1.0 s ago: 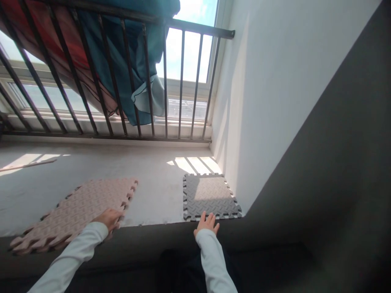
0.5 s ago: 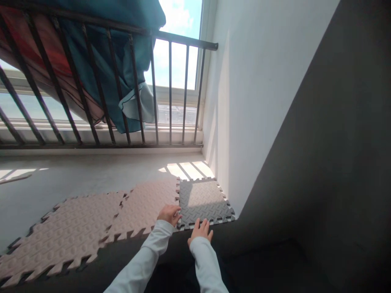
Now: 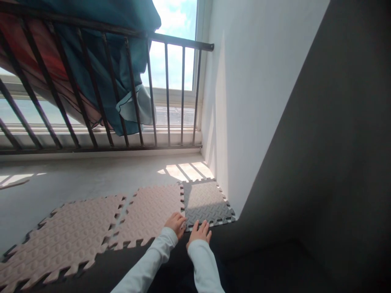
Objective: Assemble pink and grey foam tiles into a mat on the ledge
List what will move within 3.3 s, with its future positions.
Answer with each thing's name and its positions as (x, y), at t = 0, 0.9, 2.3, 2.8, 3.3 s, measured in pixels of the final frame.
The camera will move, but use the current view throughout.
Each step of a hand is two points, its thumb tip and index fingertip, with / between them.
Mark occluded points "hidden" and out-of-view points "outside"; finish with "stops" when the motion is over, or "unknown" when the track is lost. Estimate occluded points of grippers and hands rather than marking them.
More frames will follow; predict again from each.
left hand: (182, 227)/(186, 221) (176, 223)/(179, 225) (177, 215)/(179, 214) (176, 214)/(178, 207) (176, 208)/(176, 203)

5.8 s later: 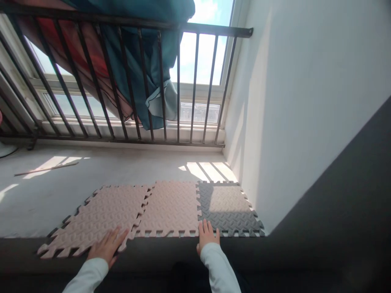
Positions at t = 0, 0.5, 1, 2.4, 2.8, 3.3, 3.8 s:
pink foam tile: (104, 216) (148, 211) (188, 206) (214, 171) stops
right hand: (199, 246)/(199, 223) (198, 248)/(198, 223) (205, 236)/(203, 229) (214, 227)/(211, 222) stops

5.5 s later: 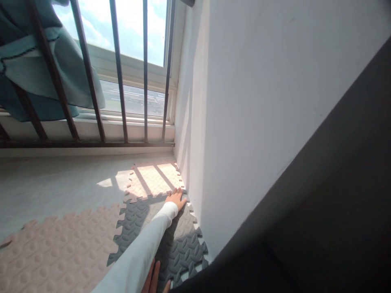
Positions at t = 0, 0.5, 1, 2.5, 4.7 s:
left hand: (185, 198)/(182, 189) (160, 201)/(147, 195) (138, 208)/(131, 199) unknown

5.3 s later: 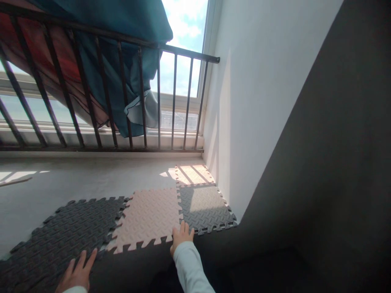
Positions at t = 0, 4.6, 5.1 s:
dark grey foam tile: (68, 234) (159, 176) (159, 176)
left hand: (78, 280)/(92, 253) (170, 187)/(166, 190) (175, 191)/(177, 186)

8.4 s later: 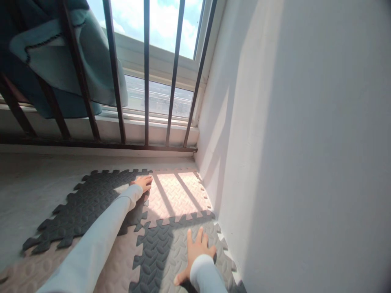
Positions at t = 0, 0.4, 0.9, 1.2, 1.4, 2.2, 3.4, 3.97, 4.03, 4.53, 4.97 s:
left hand: (152, 185)/(154, 180) (95, 249)/(104, 229) (106, 251)/(107, 230) (106, 246)/(100, 230) (86, 252)/(80, 234) (121, 247)/(125, 227) (130, 240)/(135, 228) (125, 252)/(135, 225) (125, 252)/(135, 225) (135, 253)/(140, 221) (137, 252)/(142, 221)

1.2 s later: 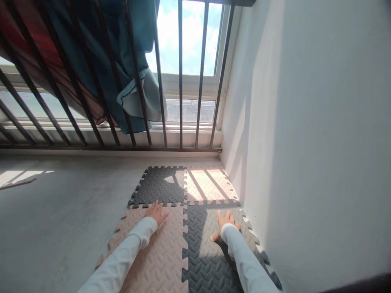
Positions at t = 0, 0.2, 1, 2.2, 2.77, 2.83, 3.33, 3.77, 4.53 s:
left hand: (164, 214)/(159, 204) (153, 215)/(148, 205) (173, 216)/(173, 204) (177, 212)/(179, 206) (175, 219)/(178, 205) (175, 220)/(178, 205) (181, 222)/(181, 203) (182, 222)/(182, 203) outside/(175, 279)

